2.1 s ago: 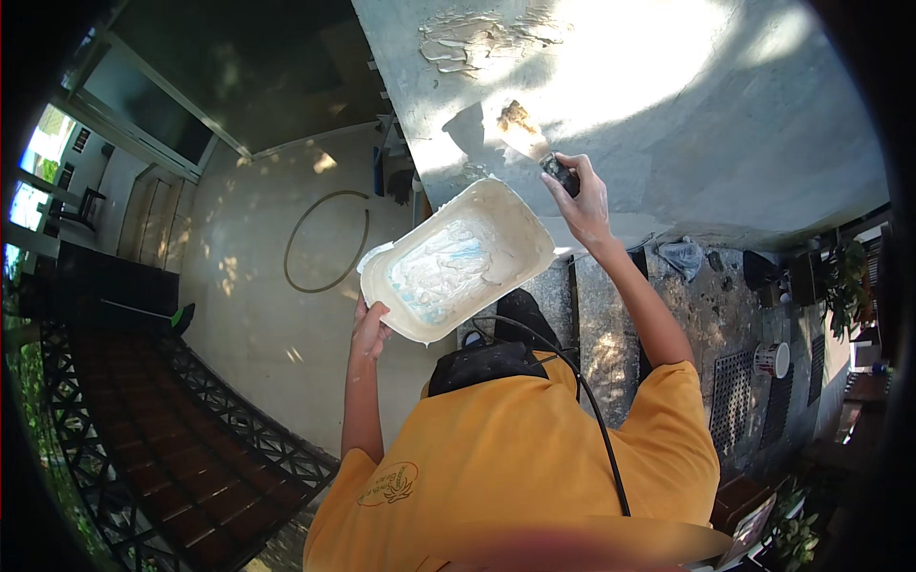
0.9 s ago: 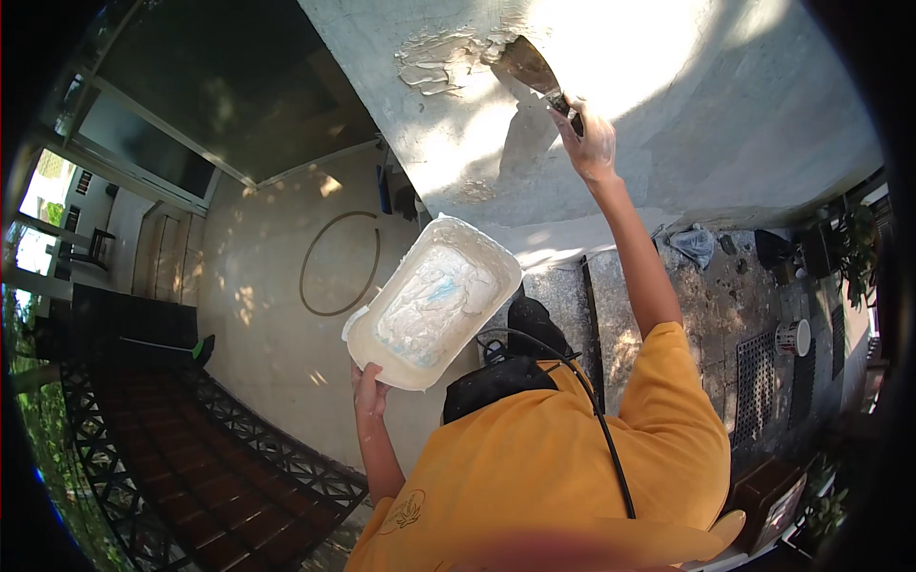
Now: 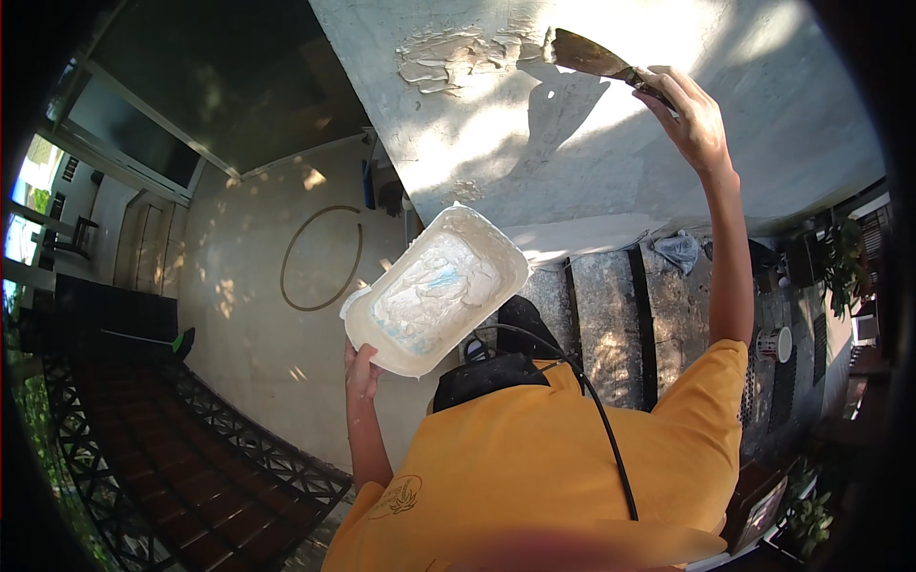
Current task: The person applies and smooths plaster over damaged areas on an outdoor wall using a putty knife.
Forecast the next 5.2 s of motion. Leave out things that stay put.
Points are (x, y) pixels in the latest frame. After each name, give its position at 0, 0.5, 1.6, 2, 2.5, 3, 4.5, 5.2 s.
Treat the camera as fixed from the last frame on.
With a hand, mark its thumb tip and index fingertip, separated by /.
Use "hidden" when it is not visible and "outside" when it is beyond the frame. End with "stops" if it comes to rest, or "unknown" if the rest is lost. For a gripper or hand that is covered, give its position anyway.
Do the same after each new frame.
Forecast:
white plastic plaster tub: (437, 290) (438, 291) (425, 288) (424, 293) (412, 304) (414, 308) (414, 305) (421, 299)
metal putty knife: (613, 67) (621, 71) (616, 82) (593, 90) (631, 92) (650, 106) (571, 78) (573, 84)
left hand: (374, 347)/(363, 322) (373, 345)/(363, 321) (366, 345)/(353, 320) (364, 353)/(354, 330) (358, 362)/(349, 341) (354, 361)/(346, 339) (359, 363)/(348, 341) (364, 358)/(352, 333)
right hand: (639, 91)/(641, 71) (645, 98)/(647, 77) (653, 111)/(650, 87) (640, 115)/(636, 93) (668, 118)/(666, 96) (670, 135)/(675, 115) (608, 101)/(608, 81) (607, 107)/(605, 84)

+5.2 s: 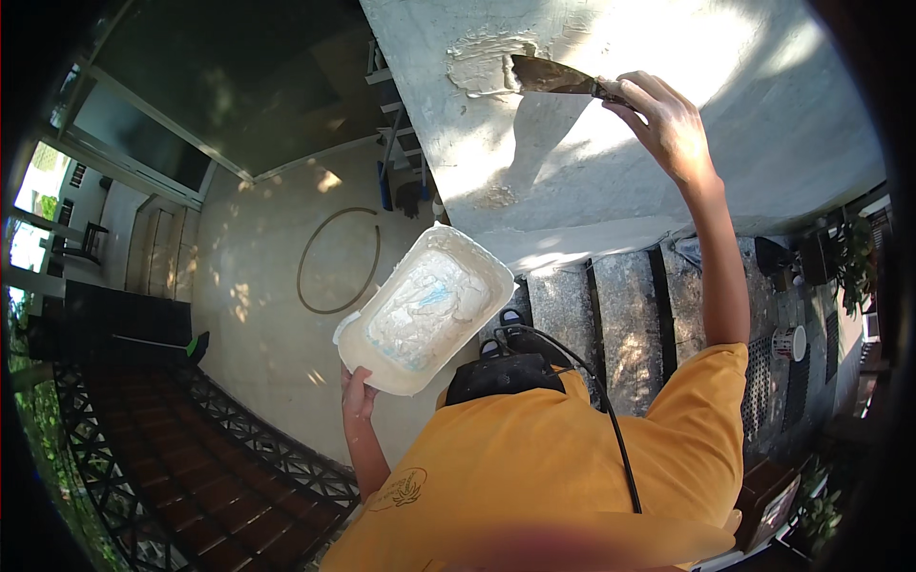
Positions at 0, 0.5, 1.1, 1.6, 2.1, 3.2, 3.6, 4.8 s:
metal putty knife: (574, 83) (551, 79) (586, 91) (597, 84) (554, 124) (554, 84) (606, 72) (563, 107)
right hand: (612, 107)/(609, 82) (593, 108)/(591, 84) (623, 120)/(622, 97) (632, 115)/(632, 91) (570, 158)/(583, 137) (586, 112)/(587, 90) (631, 104)/(638, 87) (590, 133)/(595, 118)

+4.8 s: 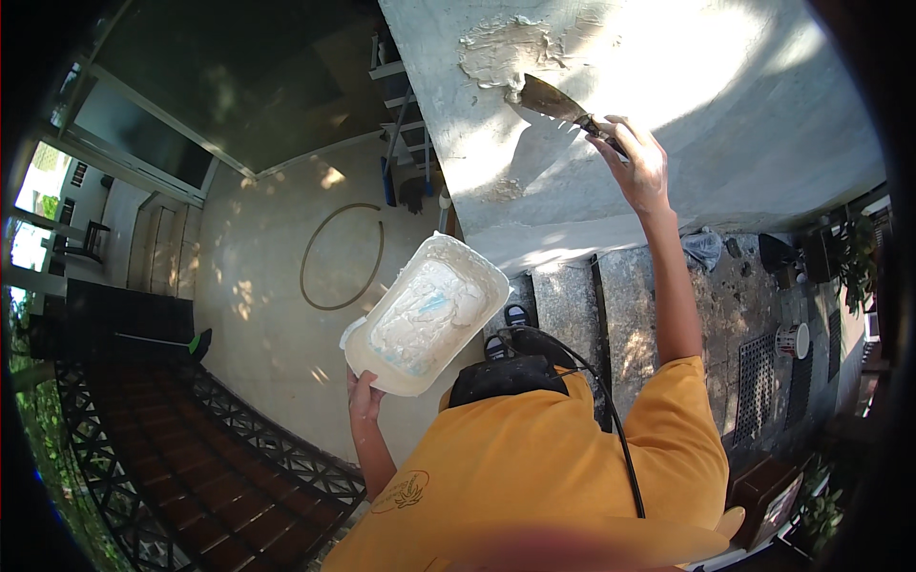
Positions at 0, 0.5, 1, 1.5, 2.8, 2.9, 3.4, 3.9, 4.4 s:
white plastic plaster tub: (426, 313) (427, 312) (428, 321) (435, 329) (471, 345) (468, 352) (437, 360) (443, 367) (458, 357)
metal putty knife: (568, 112) (511, 185) (453, 305) (463, 314) (504, 318) (503, 322) (477, 318) (473, 339) (499, 329)
left hand: (374, 374)/(360, 351) (372, 372)/(359, 348) (376, 367)/(363, 341) (382, 367)/(370, 339) (417, 385)/(406, 360) (419, 394)/(408, 370) (390, 414)/(384, 397) (398, 417)/(383, 395) (408, 404)/(392, 378)
right hand: (596, 139)/(602, 124) (540, 215)/(542, 184) (484, 305)/(469, 295) (494, 309)/(479, 301) (535, 322)/(518, 308) (535, 331)/(521, 318) (506, 323)/(501, 309) (502, 341)/(486, 331) (528, 324)/(516, 320)

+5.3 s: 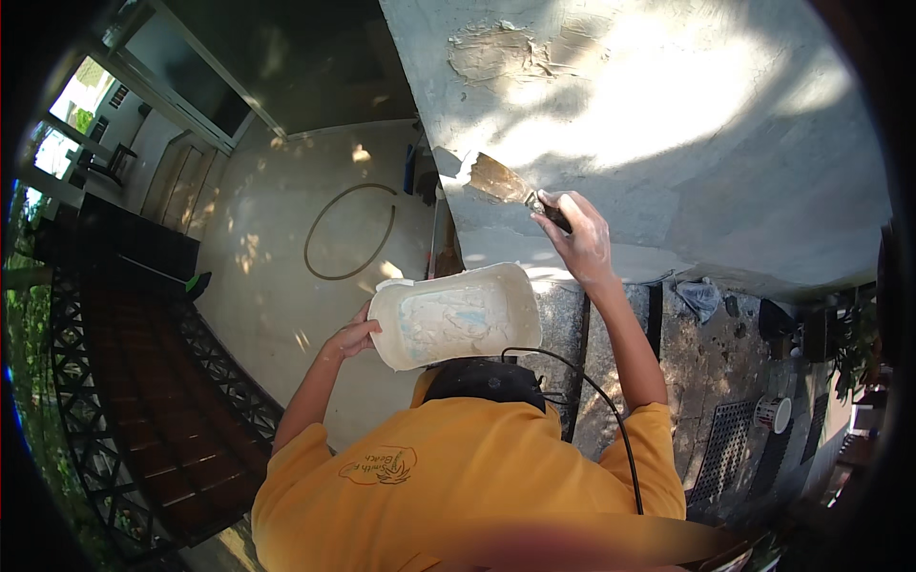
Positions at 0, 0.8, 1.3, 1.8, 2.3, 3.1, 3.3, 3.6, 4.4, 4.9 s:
white plastic plaster tub: (455, 316) (462, 283) (465, 288) (468, 287) (462, 287) (442, 295) stops
metal putty knife: (515, 190) (584, 86) (593, 83) (591, 84) (554, 125) (552, 144) (548, 137) (531, 150) (518, 136) (547, 150)
left hand: (380, 326)/(383, 296) (388, 284)/(400, 260) (391, 287)/(401, 265) (391, 287)/(403, 264) (385, 290)/(396, 267) (365, 310)/(372, 285) stops
right hand: (542, 217)/(547, 198) (618, 123)/(615, 92) (622, 120)/(617, 89) (621, 121)/(617, 92) (544, 160)/(570, 144) (548, 172)/(565, 161) (549, 164)/(565, 153) (540, 181)/(554, 165) (532, 167)/(545, 149) (551, 179)/(567, 166)

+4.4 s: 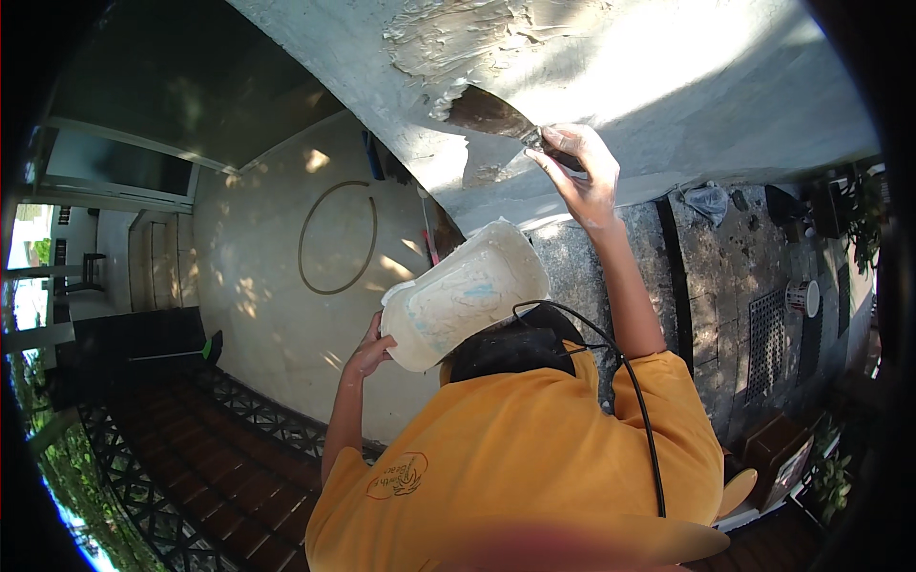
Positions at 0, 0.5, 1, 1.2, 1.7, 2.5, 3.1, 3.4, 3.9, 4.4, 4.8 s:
metal putty knife: (510, 123) (548, 129) (586, 141) (584, 157) (545, 138) (535, 118) (556, 127) (499, 75) (572, 68) (577, 51) (512, 48)
left hand: (395, 341)/(391, 310) (394, 338)/(390, 306) (395, 337)/(390, 305) (395, 336)/(389, 304) (394, 337)/(389, 305) (393, 344)/(385, 314) (393, 344)/(384, 314) (393, 339)/(385, 308) (394, 337)/(387, 305) (396, 333)/(390, 301) (398, 322)/(397, 291)
right hand: (537, 155)/(547, 132) (562, 162)/(577, 143) (593, 194)/(567, 171) (598, 204)/(553, 177) (560, 170)/(530, 152) (548, 151)/(510, 129) (549, 172)/(518, 140) (551, 111)/(553, 72) (622, 110)/(624, 74) (631, 96)/(626, 55) (585, 85)/(572, 42)

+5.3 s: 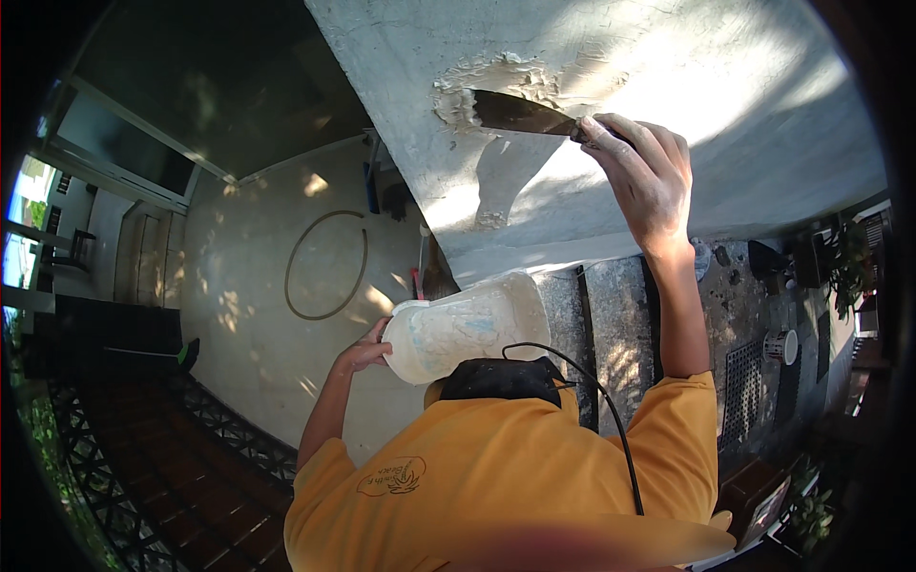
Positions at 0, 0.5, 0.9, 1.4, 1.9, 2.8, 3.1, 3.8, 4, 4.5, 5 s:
metal putty knife: (538, 119) (581, 125) (608, 135) (607, 129) (588, 130) (557, 123) (571, 115) (569, 122) (521, 128) (505, 125) (538, 121)
right hand: (598, 154)/(592, 119) (624, 166)/(625, 133) (642, 177)/(646, 145) (639, 175)/(645, 140) (608, 174)/(625, 145) (589, 166)/(600, 137) (602, 163)/(611, 133) (605, 165)/(609, 133) (578, 164)/(575, 131) (566, 158)/(563, 126) (591, 155)/(588, 123)

